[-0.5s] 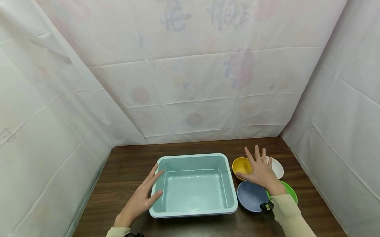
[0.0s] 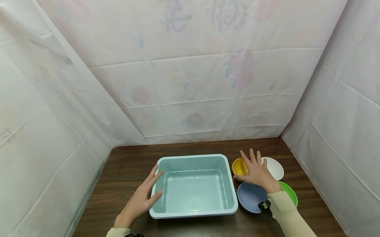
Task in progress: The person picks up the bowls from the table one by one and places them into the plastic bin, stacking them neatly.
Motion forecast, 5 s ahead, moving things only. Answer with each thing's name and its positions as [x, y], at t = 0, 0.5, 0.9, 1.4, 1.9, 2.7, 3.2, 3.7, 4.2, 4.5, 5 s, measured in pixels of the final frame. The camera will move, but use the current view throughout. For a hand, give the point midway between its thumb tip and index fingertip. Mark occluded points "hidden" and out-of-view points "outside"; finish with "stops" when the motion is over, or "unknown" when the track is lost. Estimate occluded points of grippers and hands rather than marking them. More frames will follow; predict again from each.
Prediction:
right hand: [233, 164] [232, 168] [231, 170] [229, 169] [230, 169] [228, 170] stops

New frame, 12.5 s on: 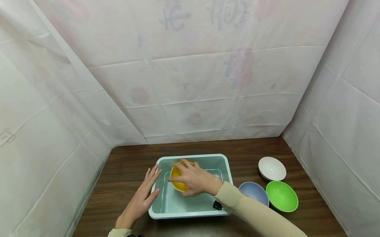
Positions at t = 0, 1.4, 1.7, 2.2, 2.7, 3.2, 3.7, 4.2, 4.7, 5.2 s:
yellow bowl: [184, 176] [182, 181] [183, 182] [184, 182] [183, 183] stops

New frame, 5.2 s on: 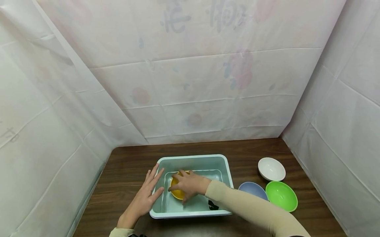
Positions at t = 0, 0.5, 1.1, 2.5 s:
right hand: [169, 200] [169, 199] [169, 195] [184, 165]

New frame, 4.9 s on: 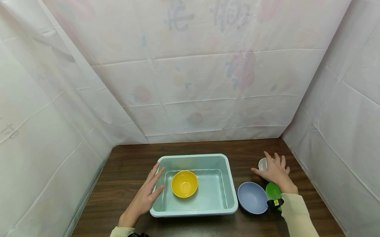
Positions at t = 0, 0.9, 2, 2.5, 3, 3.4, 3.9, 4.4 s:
white bowl: [272, 169] [272, 169] [270, 167] [266, 163] [262, 157] [259, 153] [253, 149] [248, 146]
right hand: [255, 161] [254, 166] [257, 165] [253, 162] [248, 156] [245, 152] [239, 148] [234, 145]

